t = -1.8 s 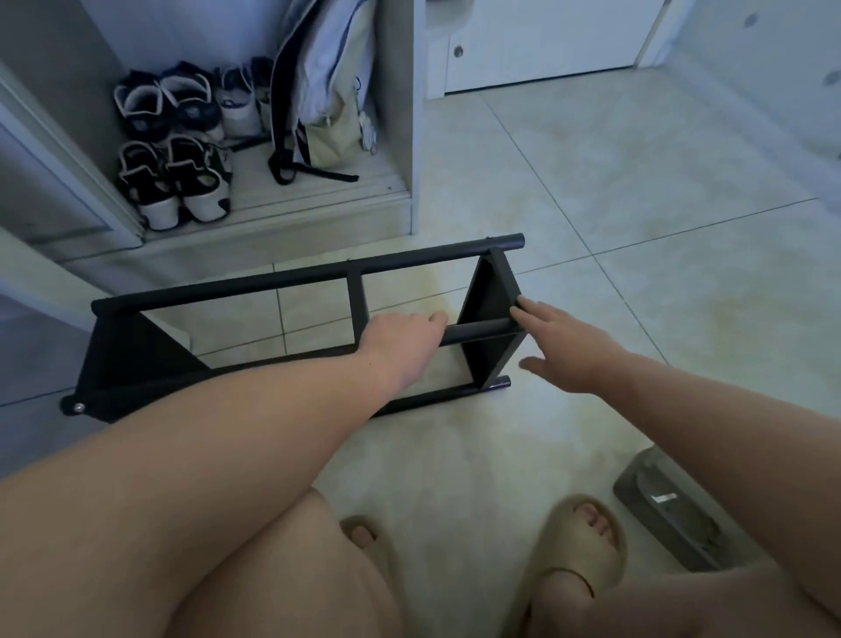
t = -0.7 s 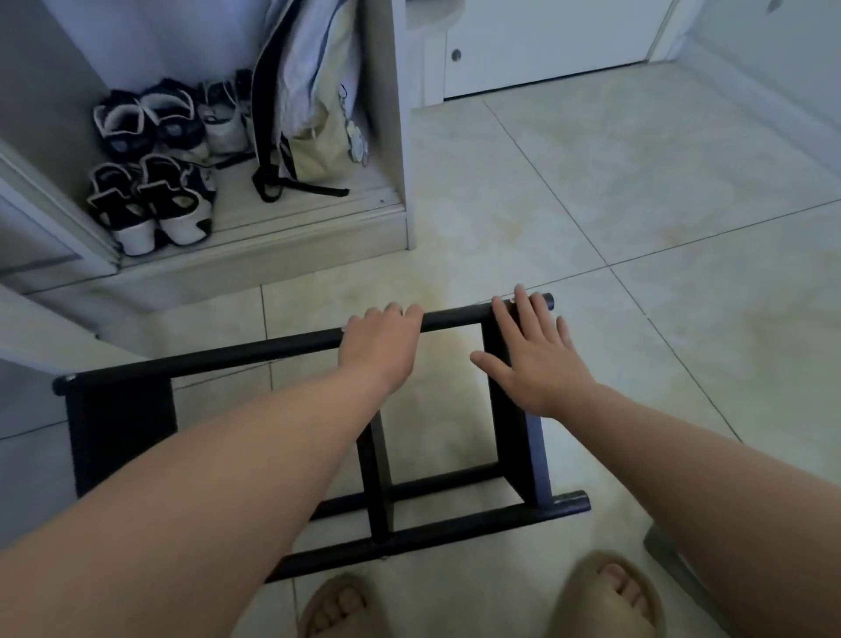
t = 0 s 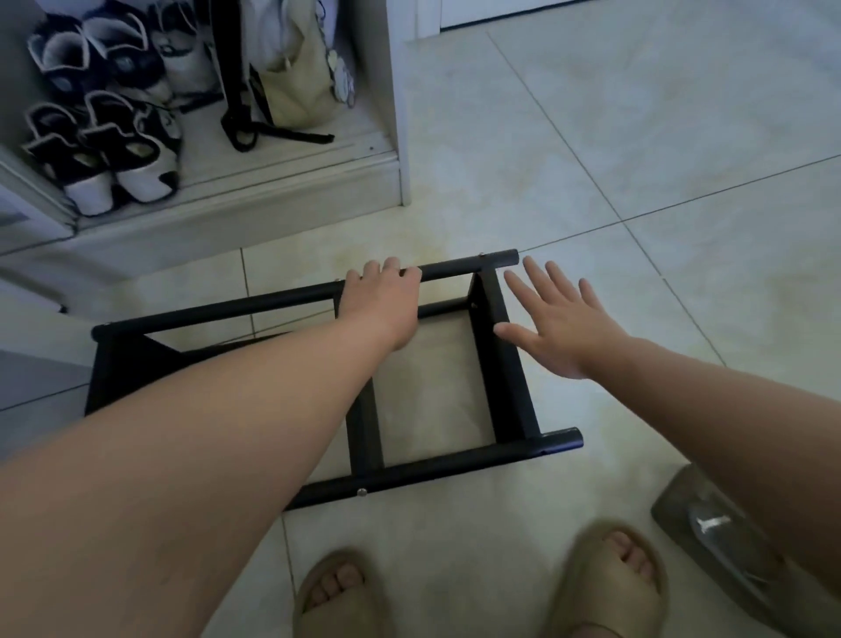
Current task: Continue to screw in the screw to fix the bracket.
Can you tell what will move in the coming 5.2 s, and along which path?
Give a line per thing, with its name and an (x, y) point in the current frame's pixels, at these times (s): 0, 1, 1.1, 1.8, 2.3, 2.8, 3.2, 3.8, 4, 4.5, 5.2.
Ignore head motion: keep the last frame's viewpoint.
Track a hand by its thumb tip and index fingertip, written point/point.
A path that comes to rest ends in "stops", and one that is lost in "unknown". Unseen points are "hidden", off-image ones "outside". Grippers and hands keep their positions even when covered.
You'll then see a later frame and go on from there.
black three-tier metal rack: (344, 388) (339, 336) (339, 336) (339, 336) (339, 336) (339, 336) (339, 336) (339, 336) (339, 336) (329, 355) (317, 356)
silver screw: hidden hidden hidden hidden hidden hidden outside (601, 463) (555, 461) (551, 452) (553, 461)
left hand: (399, 302)/(408, 273) (795, 497)/(753, 431) (759, 483)/(715, 434) (711, 478)/(696, 498) (715, 480)/(696, 498) (725, 499)/(676, 477) (705, 535)/(653, 518) (514, 418)/(497, 422) (513, 398)/(496, 414) (533, 422)/(523, 439) (537, 417)/(528, 443)
right hand: (498, 322)/(508, 267) (816, 519)/(823, 466) (782, 519)/(785, 481) (688, 511)/(673, 489) (673, 505)/(687, 501) (770, 504)/(760, 502) outside (624, 465)/(615, 467) (574, 459)/(568, 460) (564, 462)/(571, 463) (567, 477)/(570, 476)

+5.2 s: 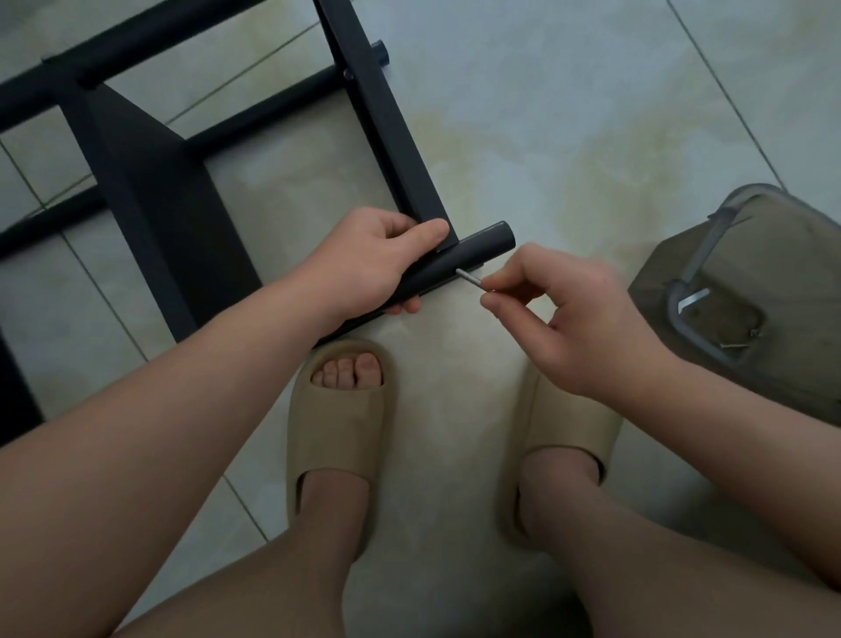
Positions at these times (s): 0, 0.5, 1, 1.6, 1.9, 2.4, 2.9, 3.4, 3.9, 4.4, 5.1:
black three-tier metal rack: (158, 217) (157, 216) (160, 214) (160, 213) (152, 196) (198, 147) (198, 147) (198, 147) (198, 147) (198, 147) (188, 194)
silver screw: (470, 278) (459, 273) (458, 271) hidden hidden hidden hidden (434, 232) (434, 232) hidden hidden
small silver nut: (754, 333) (754, 333) (754, 333) (754, 333) hidden hidden hidden hidden hidden (713, 169) hidden
left hand: (444, 219)/(438, 261) (444, 221)/(438, 263) (444, 221)/(437, 264) (433, 214)/(422, 245) (411, 176)/(404, 208) (624, 179)/(575, 151) (723, 283)/(676, 246) (674, 280)/(654, 293) (689, 277)/(672, 287) (622, 133)/(623, 204) (353, 101)/(359, 153)
right hand: (492, 294)/(497, 292) (464, 289)/(468, 287) (458, 288)/(464, 284) (445, 264)/(481, 256) (427, 239)/(477, 225) (694, 302)/(700, 198) (768, 321)/(755, 280) (753, 352)/(743, 346) (753, 353)/(745, 345) (720, 172)/(722, 178) (415, 243)/(432, 202)

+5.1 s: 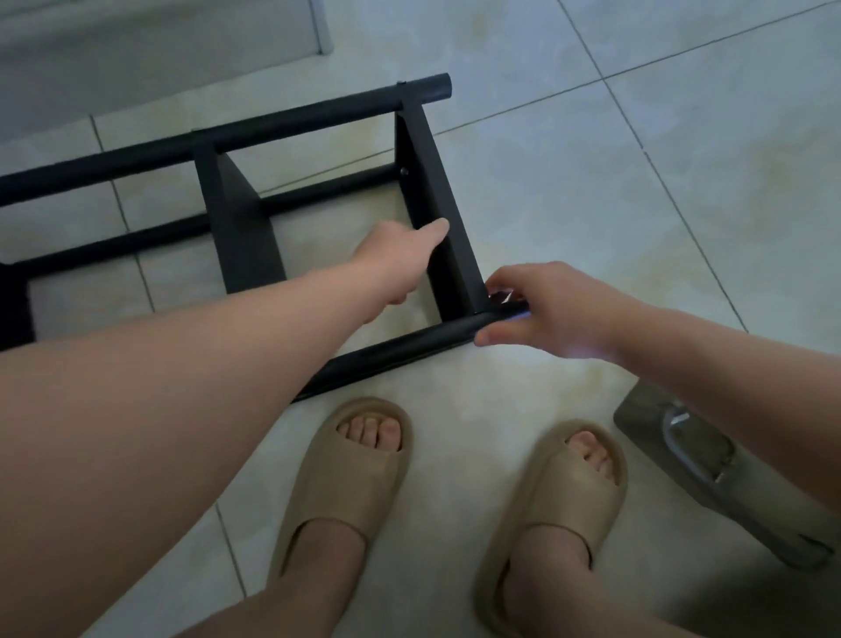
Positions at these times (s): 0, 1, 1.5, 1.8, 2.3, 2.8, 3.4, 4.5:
black three-tier metal rack: (239, 243) (301, 237) (302, 237) (302, 239) (298, 239) stops
left hand: (443, 221)/(435, 256) (518, 311)/(489, 326) (440, 325)/(474, 319) (457, 324)/(478, 321) (484, 341)/(486, 338) (482, 369)/(492, 361) (488, 363)/(498, 366) (486, 363)/(499, 367)
right hand: (474, 335)/(486, 303) (498, 414)/(528, 273) (487, 398)/(490, 253) stops

